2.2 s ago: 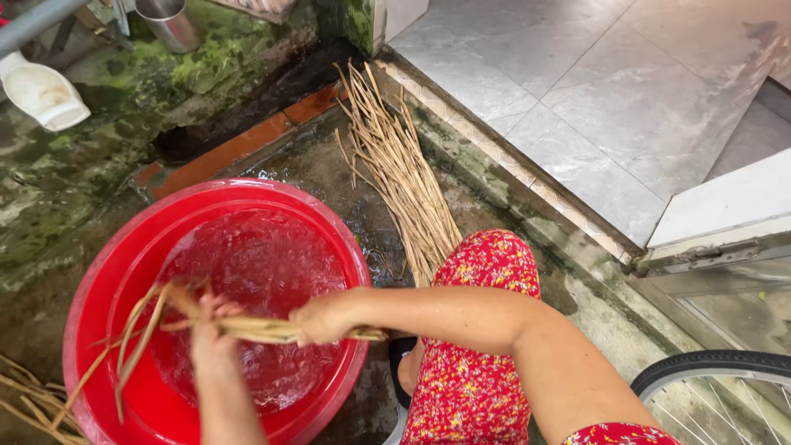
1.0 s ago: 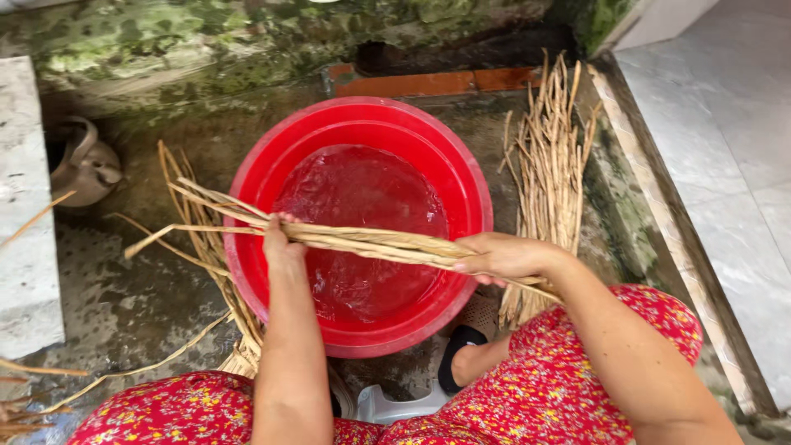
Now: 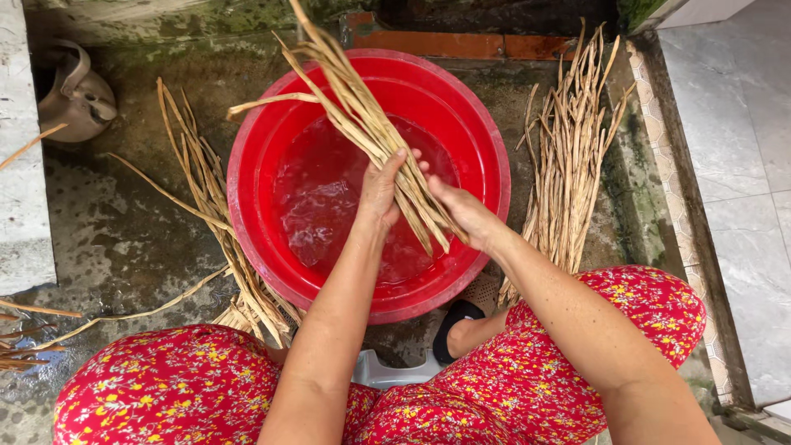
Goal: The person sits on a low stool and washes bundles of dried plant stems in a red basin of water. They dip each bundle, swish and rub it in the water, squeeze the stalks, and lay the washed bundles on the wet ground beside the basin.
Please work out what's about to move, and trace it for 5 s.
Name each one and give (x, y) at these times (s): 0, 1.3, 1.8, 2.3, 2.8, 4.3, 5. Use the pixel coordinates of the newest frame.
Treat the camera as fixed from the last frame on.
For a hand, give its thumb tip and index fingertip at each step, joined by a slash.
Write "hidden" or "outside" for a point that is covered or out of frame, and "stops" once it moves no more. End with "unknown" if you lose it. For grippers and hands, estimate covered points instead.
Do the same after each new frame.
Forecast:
bundle of dried plant stems: (365, 124) (348, 188) (362, 139) (336, 173) (355, 112) (351, 146) (366, 135)
left hand: (400, 151)/(402, 148) (286, 139)/(299, 145) (294, 156)/(320, 157) (314, 132)/(316, 131) (341, 148)/(332, 152) (359, 172)/(364, 180) (352, 207)/(352, 206)
right hand: (436, 182)/(418, 194) (425, 253)/(421, 238) (446, 211)/(441, 210) (406, 243)/(410, 245) (403, 195)/(402, 194) (377, 211)/(375, 212) (407, 199)/(416, 197)

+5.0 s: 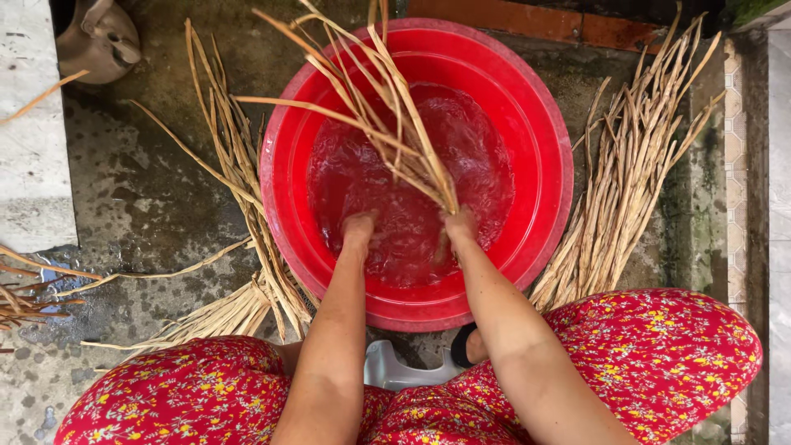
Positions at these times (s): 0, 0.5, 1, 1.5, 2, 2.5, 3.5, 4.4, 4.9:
bundle of dried plant stems: (402, 136) (395, 142) (396, 136) (395, 139) (424, 136) (417, 147) (478, 232) (678, 238) (676, 242)
left hand: (378, 213)/(377, 210) (388, 174)/(384, 162) (400, 179)/(398, 174) (401, 177)/(396, 164) (385, 207)/(378, 214) (405, 224)/(408, 227) (397, 184)/(404, 186) (431, 216)/(433, 210) (396, 203)/(396, 190)
right hand: (436, 212)/(446, 209) (416, 228)/(410, 226) (419, 229)/(413, 228) (417, 231)/(411, 231) (441, 194)/(443, 192) (457, 199)/(456, 202) (626, 310)/(614, 292) (664, 315)/(672, 313) (648, 313)/(666, 308)

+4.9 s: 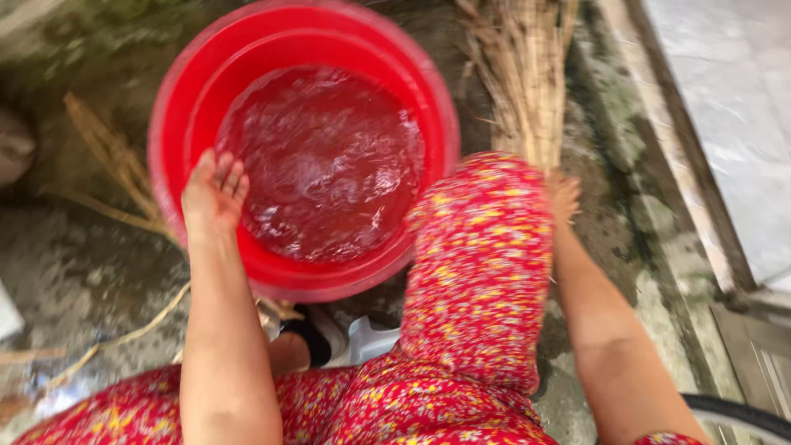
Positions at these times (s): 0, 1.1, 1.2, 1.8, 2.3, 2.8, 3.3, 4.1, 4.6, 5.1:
bundle of dried plant stems: (130, 185) (130, 185) (100, 268) (49, 278) (11, 121) (202, 156) stops
single long dried stem: (124, 337) (124, 337) (124, 337) (124, 337) (124, 337) (124, 337) (124, 337) (120, 342) outside (169, 155)
left hand: (204, 163)/(209, 152) (184, 257)/(144, 272) (192, 249)/(171, 271) (96, 248)/(102, 246) (77, 83)/(61, 65) (237, 182)/(229, 181) (84, 279)/(95, 279) (117, 275)/(111, 278) outside (84, 29)/(59, 24)
right hand: (537, 171)/(554, 158) (326, 126)/(319, 101) (336, 128)/(327, 105) (342, 131)/(334, 107) (329, 128)/(316, 102) (369, 144)/(361, 118) (370, 146)/(365, 121) (365, 140)/(364, 115) (346, 140)/(338, 113) (334, 149)/(327, 130)

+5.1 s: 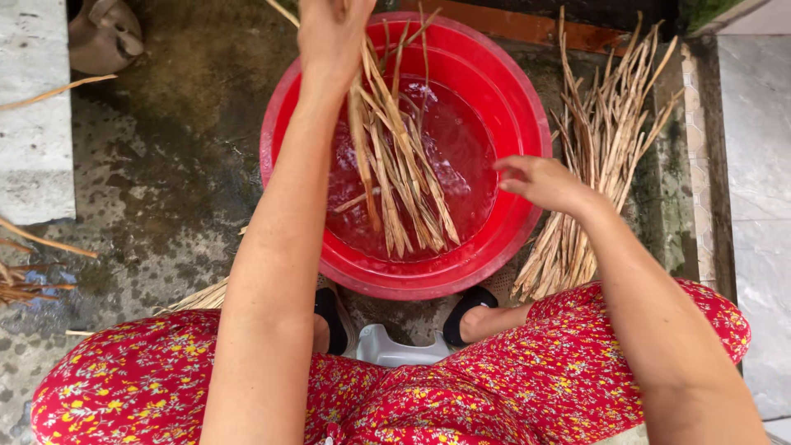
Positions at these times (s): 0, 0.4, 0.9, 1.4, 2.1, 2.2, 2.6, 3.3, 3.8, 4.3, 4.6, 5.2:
bundle of dried plant stems: (389, 142) (388, 147) (386, 149) (372, 137) (378, 124) (380, 123) (358, 118) (354, 136) (346, 137) (401, 167) (405, 191) (416, 230)
single long dried stem: (357, 130) (342, 137) (342, 137) hidden hidden hidden hidden hidden hidden hidden hidden hidden
left hand: (369, 9)/outside (383, 199)/(365, 194) (399, 210)/(390, 224) (388, 210)/(395, 222) (361, 176)/(377, 178) (377, 180)/(394, 182) (360, 171)/(375, 174) (369, 193)/(362, 209) (367, 202)/(370, 205) (406, 261)/(394, 255) (367, 250)/(362, 242) (388, 310)/(379, 301)
right hand: (502, 186)/(497, 166) (414, 187)/(422, 176) (433, 214)/(436, 222) (406, 198)/(401, 203) (366, 188)/(367, 178) (383, 189)/(384, 190) (355, 183)/(353, 188) (397, 187)/(405, 185) (371, 190)/(378, 189) (399, 170)/(399, 171) (441, 146)/(430, 151) (455, 161)/(450, 149)

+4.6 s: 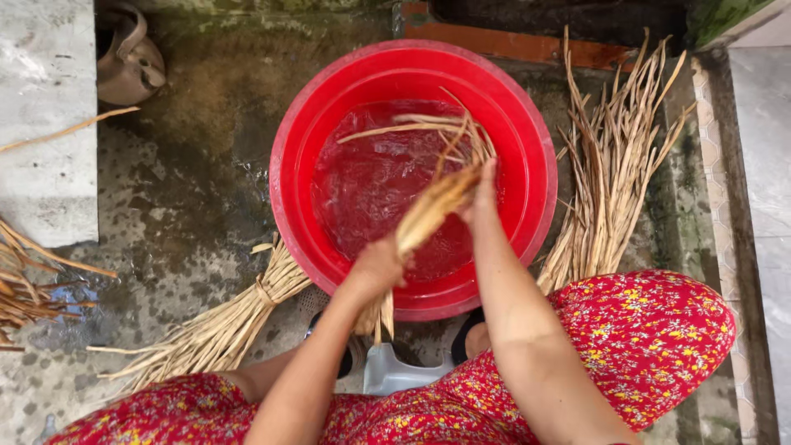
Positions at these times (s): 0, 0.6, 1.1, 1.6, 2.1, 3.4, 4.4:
bundle of dried plant stems: (445, 198) (459, 233) (458, 234) (437, 158) (445, 142) (434, 165) (432, 155)
left hand: (410, 254)/(404, 247) (436, 309)/(426, 302) (451, 316)/(438, 319) (441, 230)/(432, 238) (463, 275)/(424, 238) (425, 233)/(418, 232) (443, 263)/(445, 256)
right hand: (476, 156)/(465, 160) (491, 169)/(485, 158) (443, 208)/(443, 210) (531, 131)/(522, 130) (495, 201)/(504, 207) (434, 254)/(429, 239) (457, 221)/(457, 218)

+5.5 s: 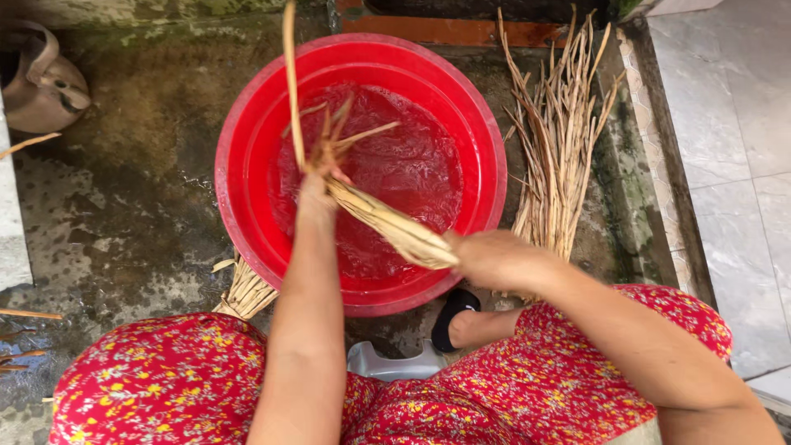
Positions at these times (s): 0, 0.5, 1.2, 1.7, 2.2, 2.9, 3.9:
bundle of dried plant stems: (358, 204) (405, 132) (346, 167) (348, 189) (394, 174) (356, 132) (359, 147)
left hand: (329, 158)/(333, 157) (275, 172)/(289, 184) (341, 206)/(342, 212) (375, 213)/(376, 220) (415, 199)/(389, 200) (373, 157)/(370, 139) (363, 141)/(354, 130)
right hand: (446, 238)/(461, 259) (463, 178)/(465, 165) (400, 191)/(414, 189) (351, 264)/(355, 245) (406, 166)/(391, 178) (396, 131)/(393, 145) (368, 184)/(362, 184)

